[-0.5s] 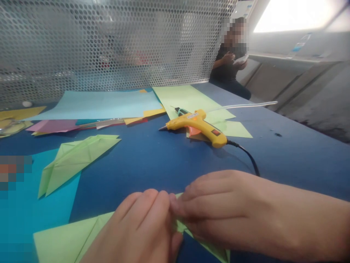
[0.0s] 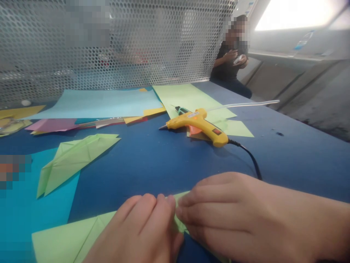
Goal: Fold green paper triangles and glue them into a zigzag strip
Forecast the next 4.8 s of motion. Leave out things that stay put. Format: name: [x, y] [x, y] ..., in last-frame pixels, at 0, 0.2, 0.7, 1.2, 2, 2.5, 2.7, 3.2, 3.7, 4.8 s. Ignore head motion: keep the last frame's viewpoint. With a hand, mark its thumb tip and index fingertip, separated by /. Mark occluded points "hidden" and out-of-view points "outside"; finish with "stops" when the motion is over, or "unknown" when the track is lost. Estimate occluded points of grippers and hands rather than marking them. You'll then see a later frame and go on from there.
green paper zigzag strip: [178, 221] [178, 223] [182, 211] [184, 218] [168, 207] [166, 205] [165, 203] stops
yellow hot glue gun: [197, 122] [197, 122] [197, 122] [196, 121] [224, 92] [225, 131] [225, 137] [232, 141] [234, 142] [239, 148]
right hand: [197, 231]/[203, 247] [195, 231]/[193, 243] [200, 144]/[206, 153] [199, 132]/[208, 132] [208, 115]/[219, 115] [209, 141]/[220, 141] [211, 139]/[216, 140] [212, 139]/[221, 140] [213, 141]/[223, 143] [219, 140]/[224, 142]

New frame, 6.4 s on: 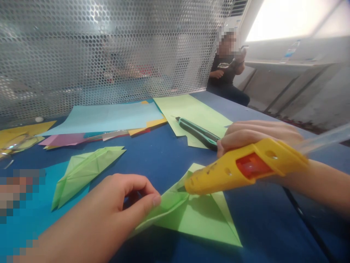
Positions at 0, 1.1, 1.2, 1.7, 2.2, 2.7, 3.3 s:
green paper zigzag strip: [171, 209] [171, 209] [170, 209] [170, 208] [170, 209] [172, 217] [180, 224]
yellow hot glue gun: [243, 167] [257, 188] [257, 187] [257, 179] [257, 190] [257, 201] [278, 166]
left hand: [173, 201]/[153, 216] [174, 199]/[153, 214] [174, 201]/[154, 214] [173, 202]/[152, 217] [172, 202]/[154, 217] [173, 207]/[156, 220] [175, 219]/[163, 230]
right hand: [230, 142]/[224, 153] [245, 170]/[226, 158] [249, 178]/[226, 156] [252, 177]/[227, 155] unknown

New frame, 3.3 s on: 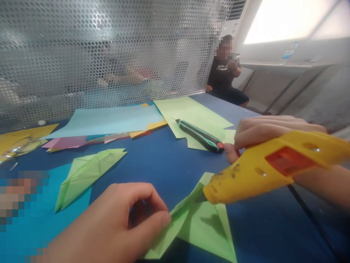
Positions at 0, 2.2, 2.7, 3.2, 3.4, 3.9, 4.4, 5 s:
green paper zigzag strip: [180, 223] [194, 221] [190, 222] [191, 220] [174, 188] [158, 172] [176, 202] [169, 199]
yellow hot glue gun: [271, 167] [214, 122] stops
right hand: [218, 148]/[243, 153] [209, 178]/[206, 192] [195, 173]/[192, 186] [211, 159]/[195, 155] [203, 144]/[192, 155] [267, 214]/[220, 160] [223, 161]/[205, 168] [225, 164]/[215, 170]

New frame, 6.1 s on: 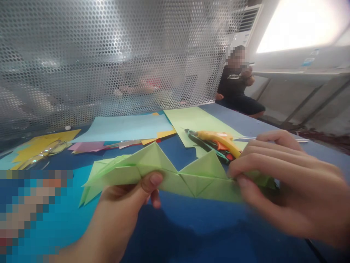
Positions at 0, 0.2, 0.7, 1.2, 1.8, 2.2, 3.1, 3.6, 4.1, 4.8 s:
green paper zigzag strip: [180, 180] [184, 187] [188, 174] [202, 173] [209, 184] [195, 163] [226, 172] [218, 179] stops
yellow hot glue gun: [219, 139] [219, 139] [219, 139] [219, 139] [222, 140] [238, 112] [198, 148] [210, 142] stops
folded green paper triangles: [100, 169] [100, 169] [100, 169] [100, 169] [100, 169] [100, 169] [100, 169] [101, 166] [99, 166] [123, 163]
left hand: [173, 174]/[146, 183] [172, 181]/[148, 190] [165, 164]/[154, 183] [173, 171]/[148, 178] [170, 173]/[173, 180] [148, 167]/[145, 156] [182, 200]/[179, 173] [124, 180]/[134, 169] [115, 172]/[124, 171] [105, 170]/[120, 167]
right hand: [240, 169]/[236, 182] [242, 174]/[244, 184] [229, 157]/[232, 165] [217, 156]/[237, 162] [214, 148]/[238, 156] [235, 125]/[241, 125] [188, 173]/[197, 160] [195, 167]/[204, 155] [197, 166]/[204, 154] [203, 161]/[203, 154]

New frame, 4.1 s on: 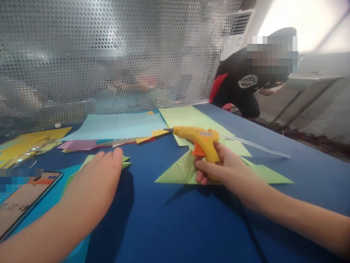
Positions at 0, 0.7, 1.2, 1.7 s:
folded green paper triangles: [90, 164] [116, 161] [117, 161] [123, 166]
left hand: [107, 170]/[116, 169] [97, 168]/[112, 165] [104, 166]/[114, 164] [128, 172]/[118, 183]
right hand: [189, 163]/[196, 151] [194, 158]/[195, 151] [191, 155]/[195, 147] [188, 167]/[196, 152]

